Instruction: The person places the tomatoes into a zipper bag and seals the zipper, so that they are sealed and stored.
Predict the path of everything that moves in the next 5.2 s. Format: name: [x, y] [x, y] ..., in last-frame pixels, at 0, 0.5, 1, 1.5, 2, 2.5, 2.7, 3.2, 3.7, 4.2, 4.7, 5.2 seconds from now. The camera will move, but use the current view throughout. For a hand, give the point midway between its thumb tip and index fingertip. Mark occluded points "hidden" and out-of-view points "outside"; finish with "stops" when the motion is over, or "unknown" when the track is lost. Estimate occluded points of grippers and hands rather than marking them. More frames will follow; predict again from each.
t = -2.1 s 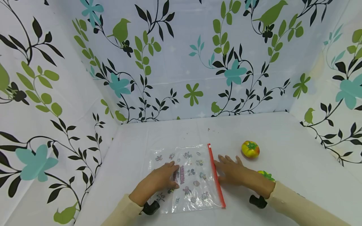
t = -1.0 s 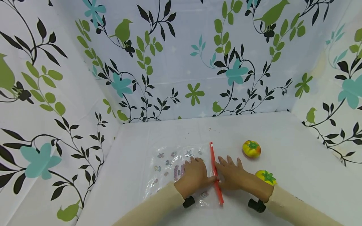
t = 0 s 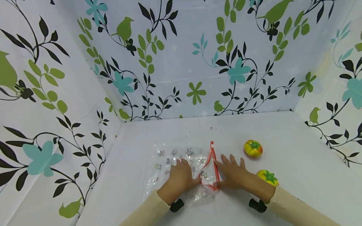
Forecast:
yellow-red tomato with green top: [267, 178] [267, 178] [267, 178] [267, 178] [267, 178] [267, 178] [267, 178] [267, 178] [266, 182] [266, 182] [265, 182] [255, 175]
left hand: [189, 169] [185, 173] [183, 171] [183, 170] [182, 169] [181, 168] [181, 169] [181, 169] [181, 169] stops
right hand: [211, 174] [211, 171] [216, 163] [236, 156] [263, 162] [271, 173] [271, 176] [269, 179] [269, 180] [268, 180] [267, 180] [255, 174]

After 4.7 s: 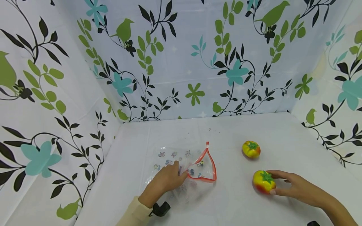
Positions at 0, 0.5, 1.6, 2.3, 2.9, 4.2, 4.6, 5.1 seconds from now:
yellow-red tomato with green top: [264, 181] [253, 175] [218, 165] [208, 167] [205, 169] [197, 166] [194, 164] [192, 162]
right hand: [265, 181] [253, 174] [218, 165] [207, 167] [205, 168] [200, 170] [198, 169] [197, 170]

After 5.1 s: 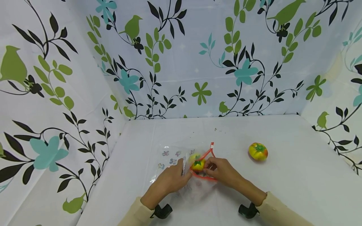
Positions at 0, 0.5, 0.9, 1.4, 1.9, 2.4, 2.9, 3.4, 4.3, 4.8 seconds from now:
yellow-red tomato with green top: [197, 163] [195, 160] [194, 162] [193, 157] stops
right hand: [201, 170] [200, 168] [198, 170] [196, 168] [199, 165] [206, 160] [229, 145] [254, 144] [259, 152] [258, 152]

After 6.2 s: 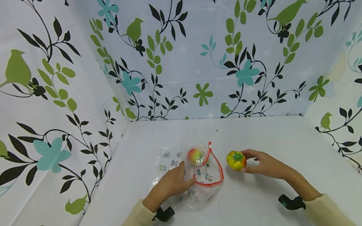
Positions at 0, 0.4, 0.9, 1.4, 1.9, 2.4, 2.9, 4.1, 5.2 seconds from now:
yellow-red tomato with green top: [236, 160] [224, 166] [215, 169] [213, 169] [208, 170] [205, 170] [201, 171] [197, 168] [198, 167]
left hand: [186, 171] [186, 171] [186, 171] [187, 171] [187, 171] [187, 171] [187, 170] [187, 166] [197, 145]
right hand: [237, 161] [225, 167] [216, 168] [212, 169] [212, 172] [210, 173] [206, 174] [207, 173] [209, 193]

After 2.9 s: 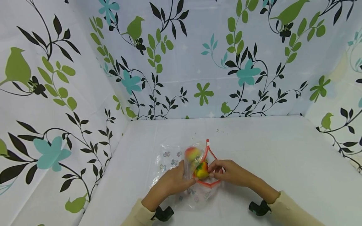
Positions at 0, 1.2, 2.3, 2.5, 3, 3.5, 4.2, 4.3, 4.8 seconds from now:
clear zipper bag with red seal: [186, 174] [186, 174] [186, 177] [188, 179] [195, 184] [199, 185] [206, 187] [207, 188] [208, 190]
yellow-red tomato with green top: [193, 155] [191, 153] [193, 154] [190, 156] [183, 163] [183, 168] [187, 175] stops
yellow-red tomato with green top: [201, 170] [197, 168] [198, 167] [198, 169] [196, 173] [199, 173] [205, 175] [206, 175] [207, 178]
left hand: [187, 170] [187, 165] [198, 144] [196, 146] [181, 148] [175, 154] [172, 160] stops
right hand: [206, 174] [207, 173] [209, 193] [213, 193] [227, 181] [230, 168] [233, 156] stops

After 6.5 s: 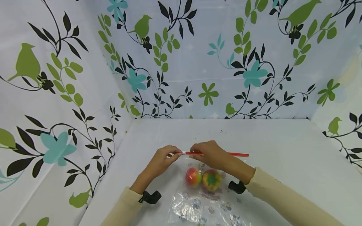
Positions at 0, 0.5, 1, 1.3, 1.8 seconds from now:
clear zipper bag with red seal: [212, 191] [212, 192] [213, 192] [209, 191] [202, 188]
yellow-red tomato with green top: [193, 177] [194, 178] [196, 180] [192, 180] [185, 175]
yellow-red tomato with green top: [212, 180] [213, 182] [215, 183] [211, 181] [203, 177]
left hand: [179, 154] [180, 156] [179, 156] [176, 154] [169, 152]
right hand: [188, 155] [179, 156] [185, 157] [197, 155] [223, 153]

